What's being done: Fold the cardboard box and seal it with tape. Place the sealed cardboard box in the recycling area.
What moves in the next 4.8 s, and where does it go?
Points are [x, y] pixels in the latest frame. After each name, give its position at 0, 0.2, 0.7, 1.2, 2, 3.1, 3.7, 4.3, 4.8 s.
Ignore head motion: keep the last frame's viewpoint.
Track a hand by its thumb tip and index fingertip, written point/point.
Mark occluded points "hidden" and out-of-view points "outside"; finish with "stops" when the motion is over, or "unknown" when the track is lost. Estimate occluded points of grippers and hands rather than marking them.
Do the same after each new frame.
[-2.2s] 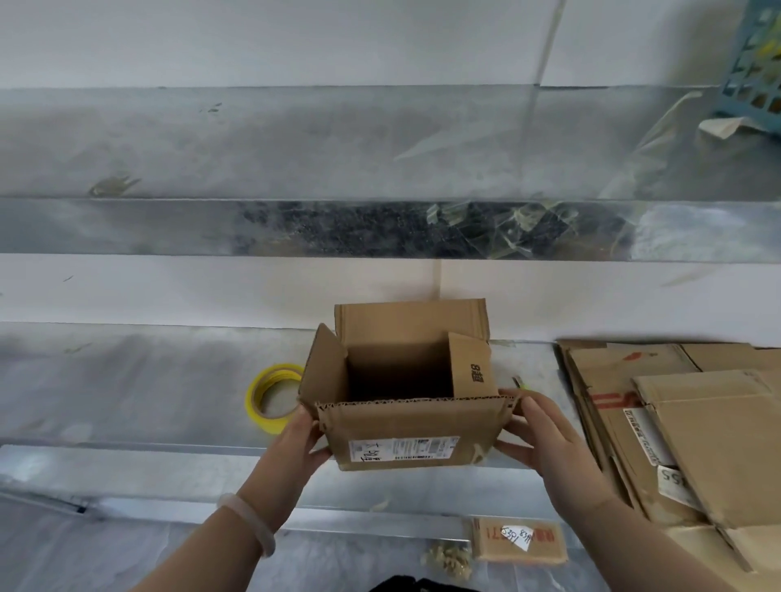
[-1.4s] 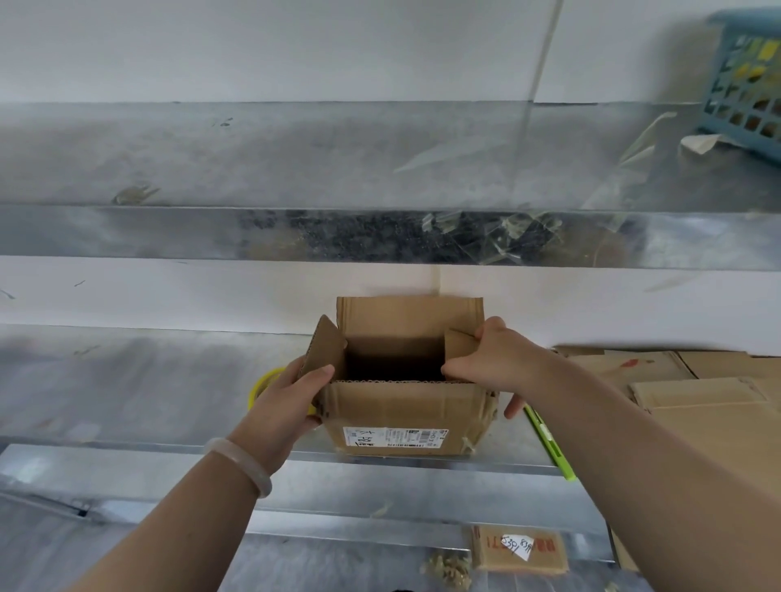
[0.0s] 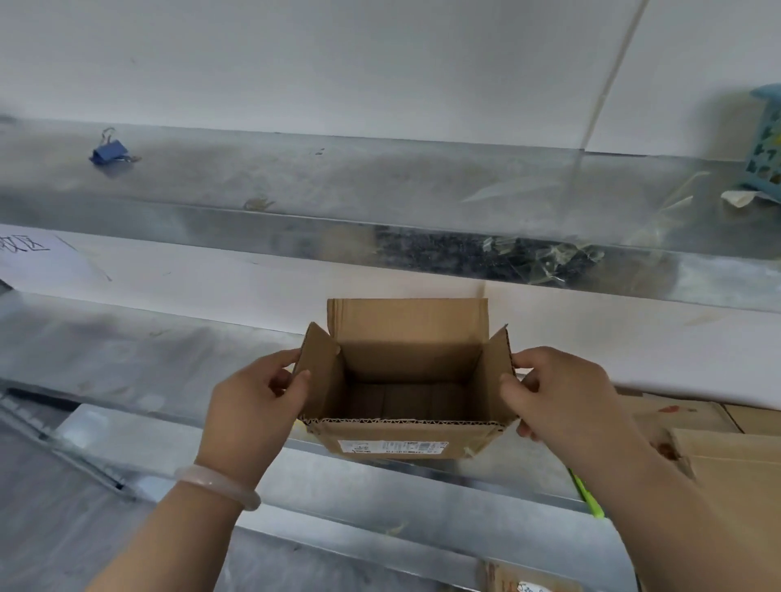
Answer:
open cardboard box with narrow white label: [405, 386] [327, 382] outside outside outside outside hidden hidden hidden
left hand: [304, 371]/[310, 353] [218, 372]/[224, 355] outside outside outside outside [10, 389]/[72, 342] [414, 568]/[481, 523] [708, 549]/[740, 512]
right hand: [503, 369]/[501, 356] [417, 368]/[419, 353] [81, 369]/[104, 358] outside/[3, 298] outside/[12, 274] outside outside/[82, 393] outside outside

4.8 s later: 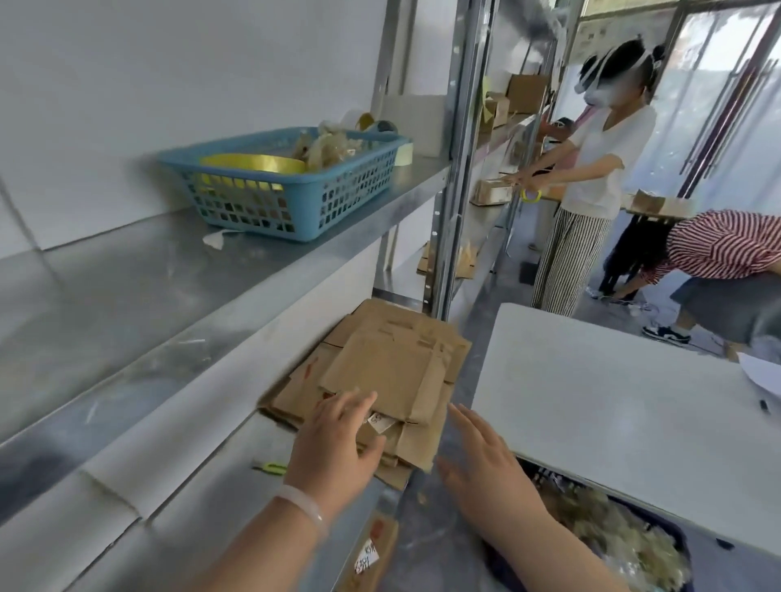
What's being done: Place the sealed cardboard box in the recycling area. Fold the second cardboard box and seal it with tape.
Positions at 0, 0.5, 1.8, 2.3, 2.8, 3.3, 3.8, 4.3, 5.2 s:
cardboard box with torn white and blue label: [384, 372] [398, 376] [169, 534] [160, 535] [155, 534] [161, 535] [183, 570] [168, 582] [210, 586]
left hand: [383, 434]/[374, 398] [373, 351]/[353, 335] outside outside outside outside outside outside outside/[112, 577]
right hand: [436, 449]/[449, 396] [443, 362]/[442, 361] [242, 466]/[225, 459] [227, 497]/[211, 448] [221, 483]/[209, 453] [228, 485]/[222, 452] [232, 468]/[211, 475] [241, 512]/[251, 510] [252, 468]/[238, 459]

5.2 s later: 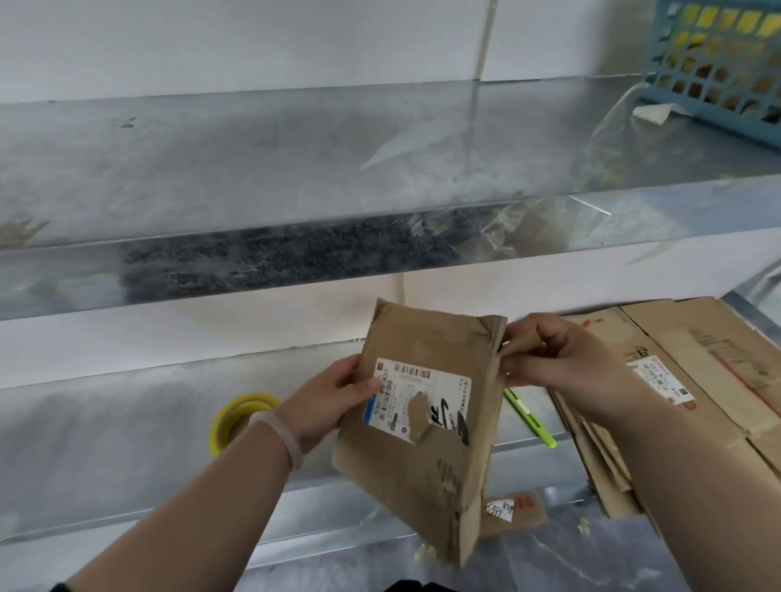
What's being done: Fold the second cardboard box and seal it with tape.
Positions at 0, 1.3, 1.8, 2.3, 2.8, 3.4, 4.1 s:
cardboard box with torn white and blue label: [423, 421] [396, 371] [391, 373] [393, 373] [401, 382] [393, 371] [404, 378]
left hand: [385, 379]/[380, 358] [356, 400]/[314, 335] [353, 394]/[341, 350] [339, 356]/[335, 323] [344, 350]/[352, 330] [333, 358]/[341, 330] [345, 347]/[352, 326]
right hand: [505, 371]/[502, 354] [428, 392]/[457, 318] [434, 384]/[441, 339] [444, 349]/[445, 301] [455, 350]/[443, 323] [440, 353]/[433, 322] [452, 349]/[445, 317]

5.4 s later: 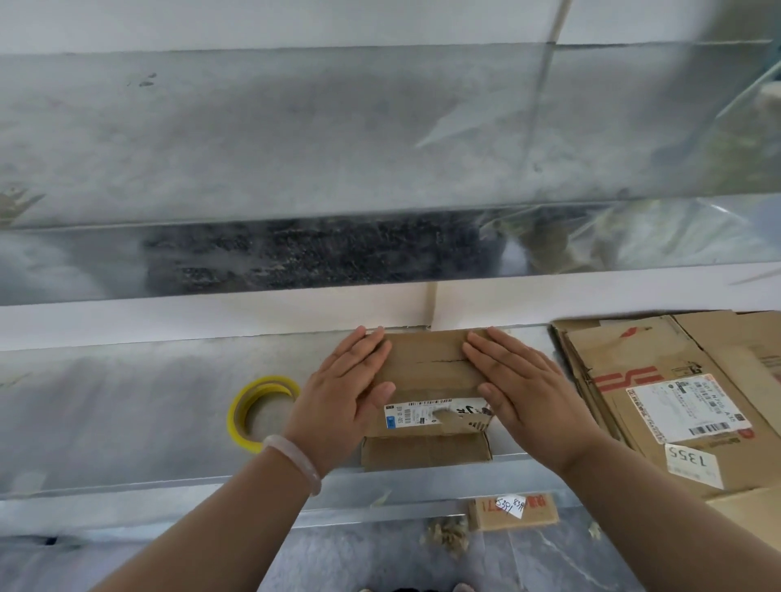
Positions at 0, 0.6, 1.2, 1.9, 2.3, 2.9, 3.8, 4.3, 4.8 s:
yellow roll of clear tape: [265, 414] [265, 414] [265, 414] [268, 393] [323, 387] [351, 390] [338, 407] [236, 411] [248, 352]
left hand: [390, 377]/[386, 338] [384, 381]/[376, 343] [377, 389]/[342, 330] [270, 419]/[271, 395] [336, 409]/[334, 372] [379, 410]/[368, 370] [351, 410]/[332, 396] [221, 375]/[189, 402] [243, 310]/[204, 356]
right hand: [481, 379]/[468, 342] [491, 376]/[470, 344] [489, 380]/[463, 329] [391, 399]/[366, 349] [368, 384]/[365, 378] [394, 382]/[398, 370] [449, 328]/[447, 341] [592, 271]/[586, 284] [611, 311]/[609, 321]

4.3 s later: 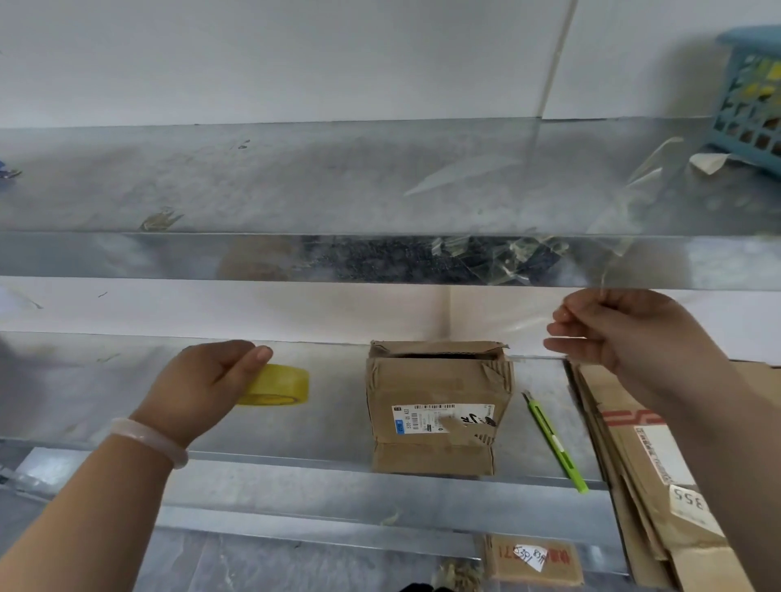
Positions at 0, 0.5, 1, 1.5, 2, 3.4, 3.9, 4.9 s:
yellow roll of clear tape: [271, 385] [287, 343] [289, 354] [295, 362] [298, 379] [312, 397] [299, 399] [301, 401]
left hand: [264, 351]/[238, 373] [286, 309]/[253, 341] [288, 326]/[254, 355] [296, 333]/[265, 363] [303, 350]/[275, 380] [347, 380]/[323, 376] [330, 376]/[313, 385] [325, 380]/[312, 392]
right hand: [570, 300]/[562, 309] [601, 341]/[596, 349] [575, 348]/[571, 356] [564, 348]/[559, 355] [549, 375]/[546, 380] [525, 392]/[529, 376] [395, 418]/[387, 382] [414, 415]/[415, 379]

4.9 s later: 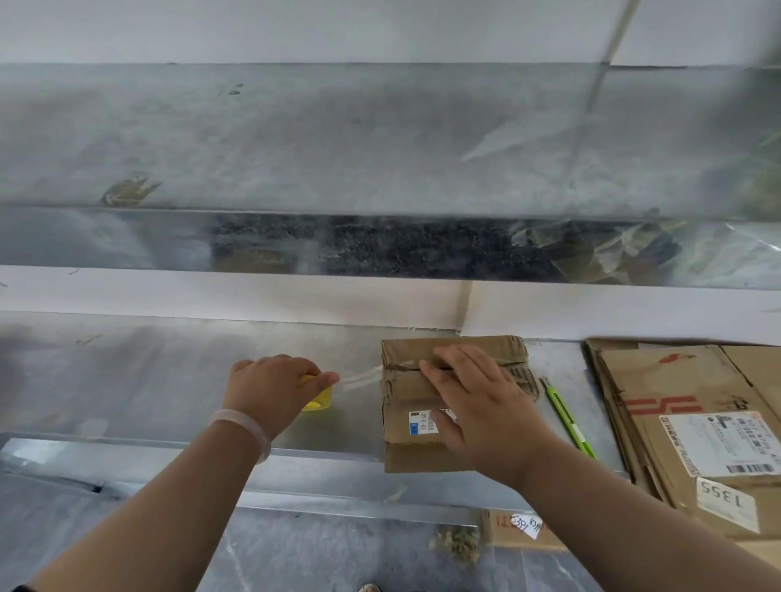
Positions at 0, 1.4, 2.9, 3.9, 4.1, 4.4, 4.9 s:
yellow roll of clear tape: [307, 393] [311, 396] [335, 401] [336, 420] [325, 420] [318, 423] [321, 413]
green utility knife: [569, 420] [569, 420] [569, 420] [531, 426] [462, 421] [399, 429] [397, 394]
left hand: [334, 371]/[317, 380] [337, 368]/[321, 384] [358, 385]/[360, 388] [361, 396]/[364, 401] [354, 395]/[355, 401] [348, 398]/[351, 407] [351, 385]/[351, 396]
right hand: [434, 410]/[432, 368] [462, 400]/[456, 360] [563, 380]/[585, 354] [536, 453]/[526, 432] [471, 448]/[464, 443] [406, 456]/[399, 420] [405, 419]/[406, 398]

